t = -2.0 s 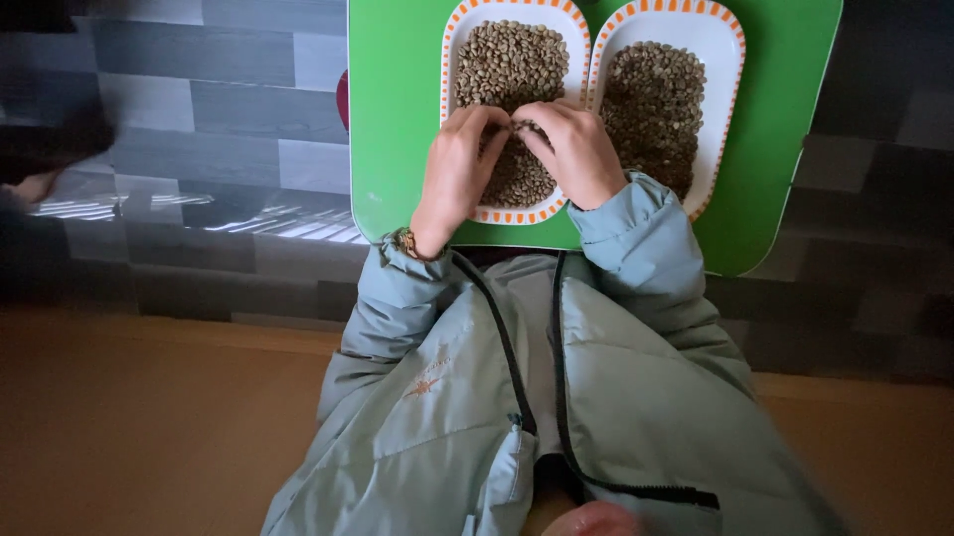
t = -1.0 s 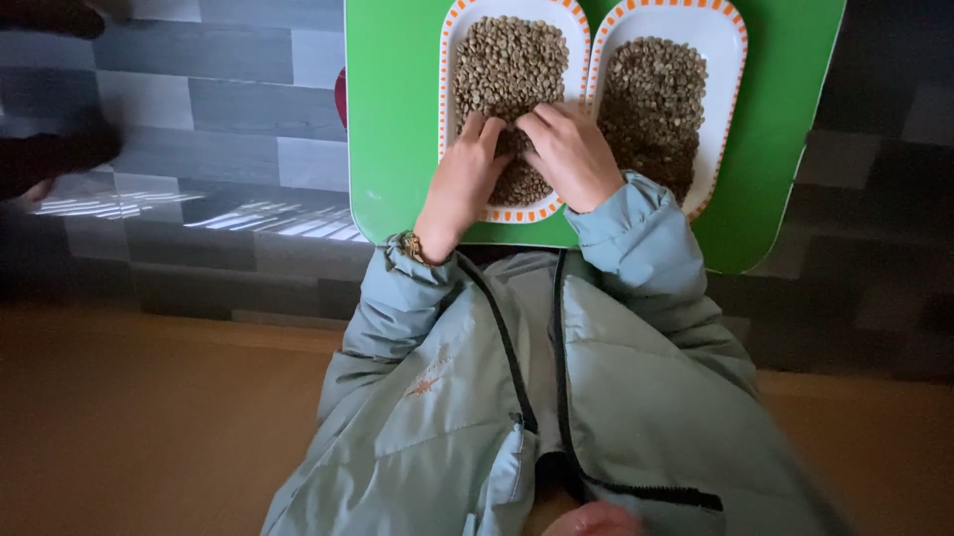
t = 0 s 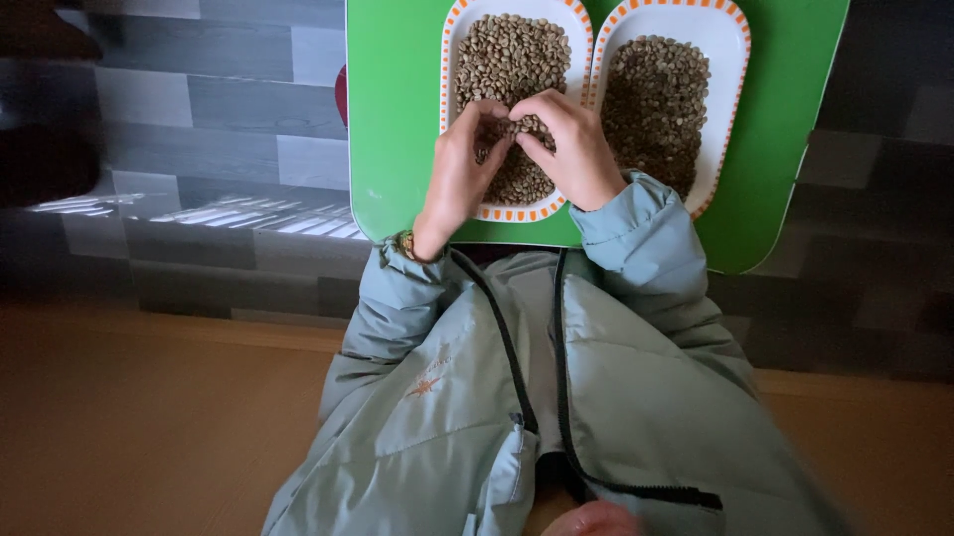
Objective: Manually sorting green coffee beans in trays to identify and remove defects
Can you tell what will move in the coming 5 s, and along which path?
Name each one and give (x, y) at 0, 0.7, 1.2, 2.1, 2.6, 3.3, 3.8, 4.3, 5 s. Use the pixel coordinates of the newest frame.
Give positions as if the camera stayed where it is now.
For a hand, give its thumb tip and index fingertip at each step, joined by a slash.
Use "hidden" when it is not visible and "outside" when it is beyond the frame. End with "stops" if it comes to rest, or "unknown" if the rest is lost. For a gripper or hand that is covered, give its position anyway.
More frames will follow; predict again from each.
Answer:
small handful of green coffee beans: (516, 128) (512, 131) (527, 133) (655, 129) hidden hidden (504, 161) (501, 159) (509, 162)
left hand: (508, 147)/(503, 112) (500, 147)/(499, 121) (496, 151)/(504, 119) (615, 168)/(647, 141) (534, 173)/(519, 152) (492, 173)/(493, 175) (482, 174)/(487, 176) (480, 170)/(481, 172) (490, 166)/(488, 173)
right hand: (521, 139)/(515, 116) (520, 141)/(518, 123) (526, 146)/(518, 126) (668, 120)/(651, 107) (645, 141)/(644, 117) (528, 199)/(517, 163) (519, 176)/(510, 159) (512, 170)/(502, 156) (520, 170)/(514, 156)

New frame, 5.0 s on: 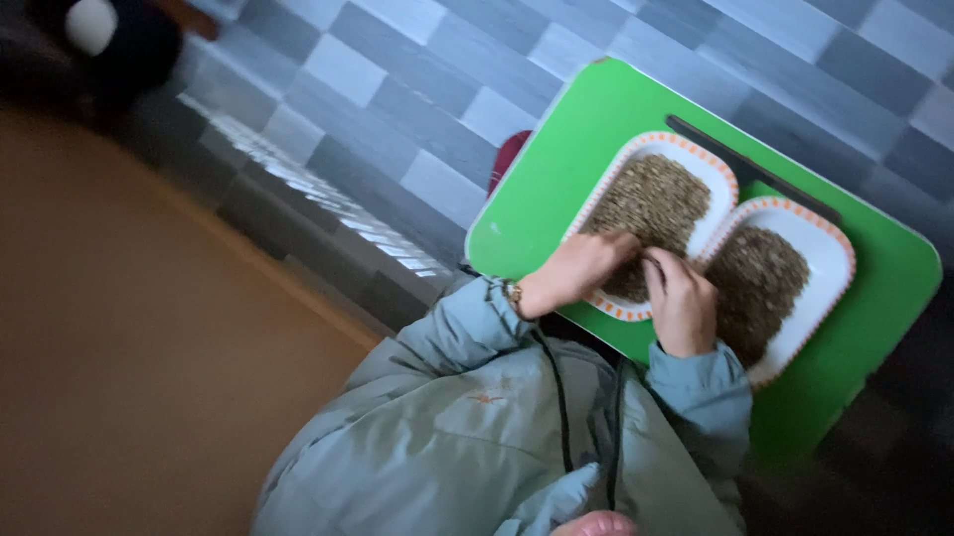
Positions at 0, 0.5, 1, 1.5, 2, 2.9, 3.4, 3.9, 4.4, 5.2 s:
small handful of green coffee beans: (644, 256) (734, 283) (784, 303) (772, 313) (750, 290) (690, 285) (723, 299) (774, 309) hidden hidden
left hand: (630, 252)/(623, 256) (691, 275)/(693, 269) (728, 301)/(749, 290) (638, 252)/(638, 230) (640, 236)/(645, 226) (685, 296)/(688, 292) (705, 295)/(711, 297) (744, 314)/(762, 308) (643, 206)/(668, 171) (630, 205)/(642, 202)
right hand: (646, 267)/(647, 253) (741, 283)/(736, 274) (789, 301)/(784, 287) (755, 293)/(773, 284) (739, 291)/(751, 283) (687, 287)/(687, 288) (722, 304)/(718, 302) (773, 315)/(771, 310) (697, 273)/(711, 250) (658, 234)/(662, 198)

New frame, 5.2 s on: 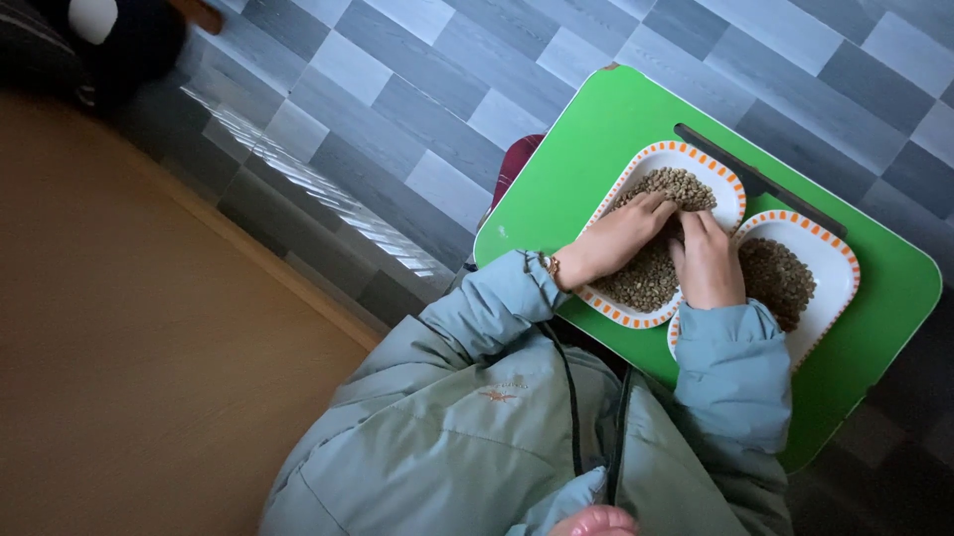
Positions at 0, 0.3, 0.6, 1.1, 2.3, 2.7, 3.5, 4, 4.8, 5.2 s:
small handful of green coffee beans: hidden (673, 228) (671, 227) hidden (775, 294) (783, 301) (753, 325) (735, 323) (721, 317) (709, 316)
left hand: (649, 218)/(661, 216) (653, 233)/(666, 220) (649, 247)/(659, 226) (631, 251)/(639, 227) (740, 292)/(747, 292) (751, 297)/(774, 298) (656, 238)/(657, 224) (665, 233)/(667, 230) (648, 236)/(668, 233) (675, 304)/(713, 282)
right hand: (672, 247)/(678, 212) (672, 240)/(674, 223) (670, 235)/(669, 221) (663, 250)/(671, 221) (774, 294)/(779, 285) (784, 301)/(790, 292) (741, 301)/(741, 299) (723, 300)/(721, 297) (708, 295)/(708, 296) (694, 299)/(694, 297)

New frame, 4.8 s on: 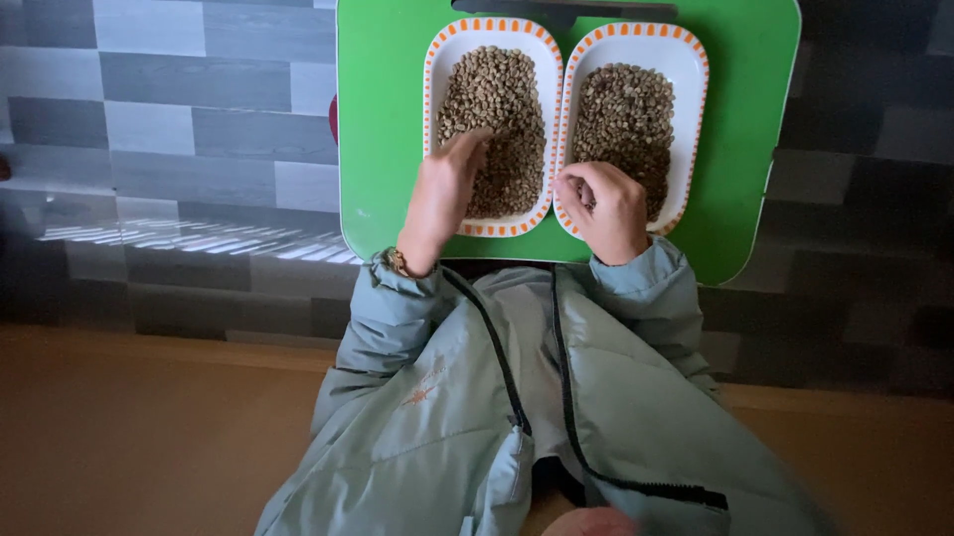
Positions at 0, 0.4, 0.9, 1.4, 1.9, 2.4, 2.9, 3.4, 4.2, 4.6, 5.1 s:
small handful of green coffee beans: (583, 192) (573, 197) (617, 190) (619, 184) (596, 191) (598, 191) (596, 197) (589, 196) (599, 182) (565, 174) (526, 164)
left hand: (477, 150)/(493, 136) (539, 202)/(556, 163) (543, 194)/(545, 161) (491, 173)/(490, 152) (488, 160)/(501, 146) (478, 173)/(489, 149) (496, 179)/(500, 153) (508, 170)/(511, 170) (595, 191)/(600, 183) (538, 207)/(518, 181) (492, 192)/(478, 171)
right hand: (560, 178)/(562, 178) (550, 188)/(551, 186) (597, 180)/(599, 176) (599, 168)/(602, 150) (573, 177)/(576, 166) (575, 178)/(578, 167) (570, 186)/(573, 171) (568, 189)/(568, 176) (607, 176)/(604, 176) (598, 172)/(609, 158) (520, 186)/(520, 142)

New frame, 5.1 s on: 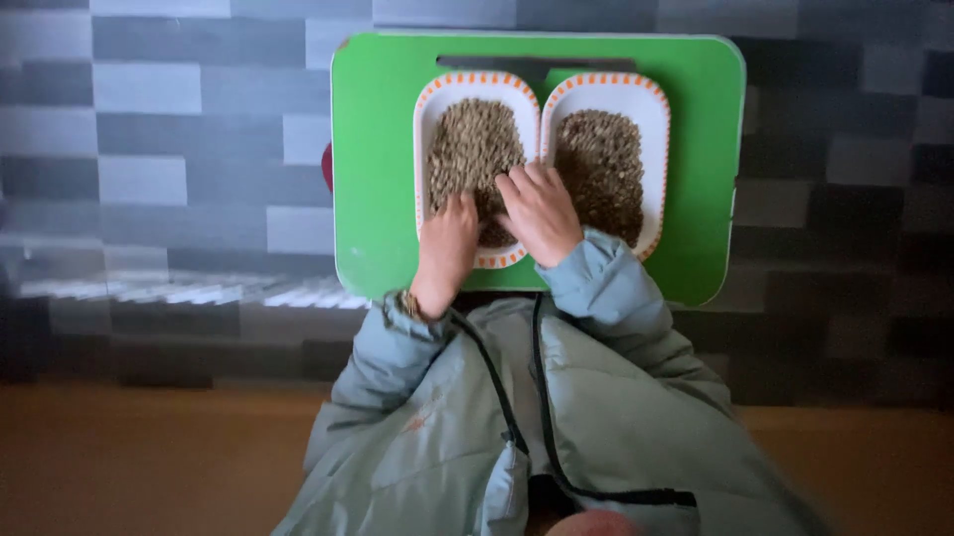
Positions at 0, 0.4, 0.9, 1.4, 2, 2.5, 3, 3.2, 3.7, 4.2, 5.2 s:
small handful of green coffee beans: (507, 199) (482, 194) (480, 195) (478, 196) (479, 199) (530, 201) hidden hidden hidden hidden hidden
left hand: (477, 226)/(463, 207) (476, 210)/(474, 183) (470, 206)/(467, 181) (477, 209)/(469, 187) (475, 207)/(472, 190) (480, 209)/(476, 197) (501, 226)/(507, 218) (558, 243)/(566, 238) (593, 255)/(598, 247) (588, 247)/(594, 241) (477, 218)/(488, 188)
right hand: (503, 220)/(501, 180) (501, 201)/(491, 181) (485, 196)/(480, 186) (486, 197)/(477, 184) (485, 199)/(480, 191) (523, 202)/(518, 198) (595, 216)/(596, 208) (596, 224)/(597, 220) (604, 233)/(603, 230) (594, 242)/(594, 236) (565, 235)/(568, 229)

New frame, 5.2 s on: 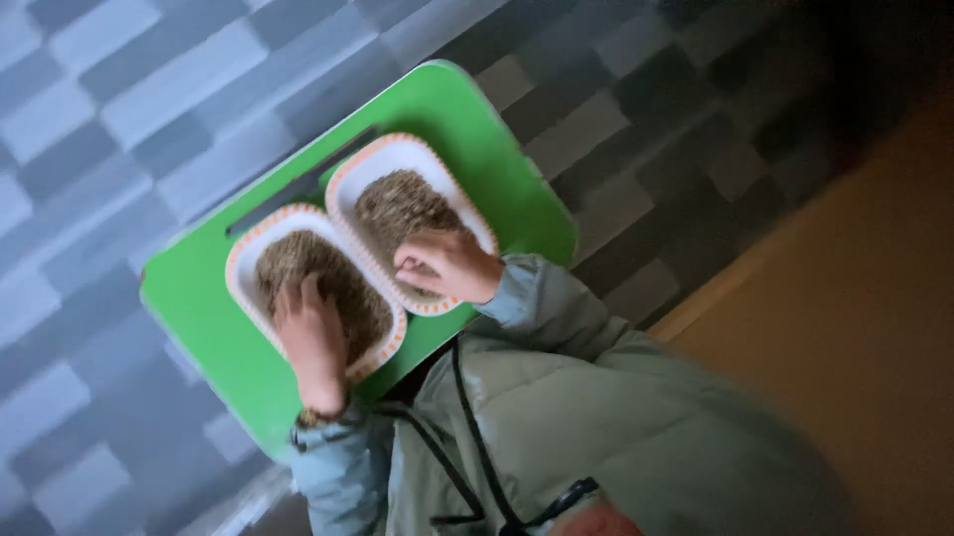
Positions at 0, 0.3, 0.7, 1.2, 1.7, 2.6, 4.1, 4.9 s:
left hand: (335, 303)/(320, 277) (316, 312)/(309, 303) (308, 315)/(275, 298) (290, 312)/(265, 294) (281, 309)/(260, 299) (287, 304)/(277, 294) (307, 272)/(266, 240) (332, 314)/(289, 300)
right hand: (401, 270)/(400, 264) (369, 300)/(348, 281) (331, 279)/(287, 257) (307, 287)/(275, 281) (292, 293)/(265, 286) (310, 275)/(290, 276) (368, 240)/(359, 234) (337, 289)/(299, 276)

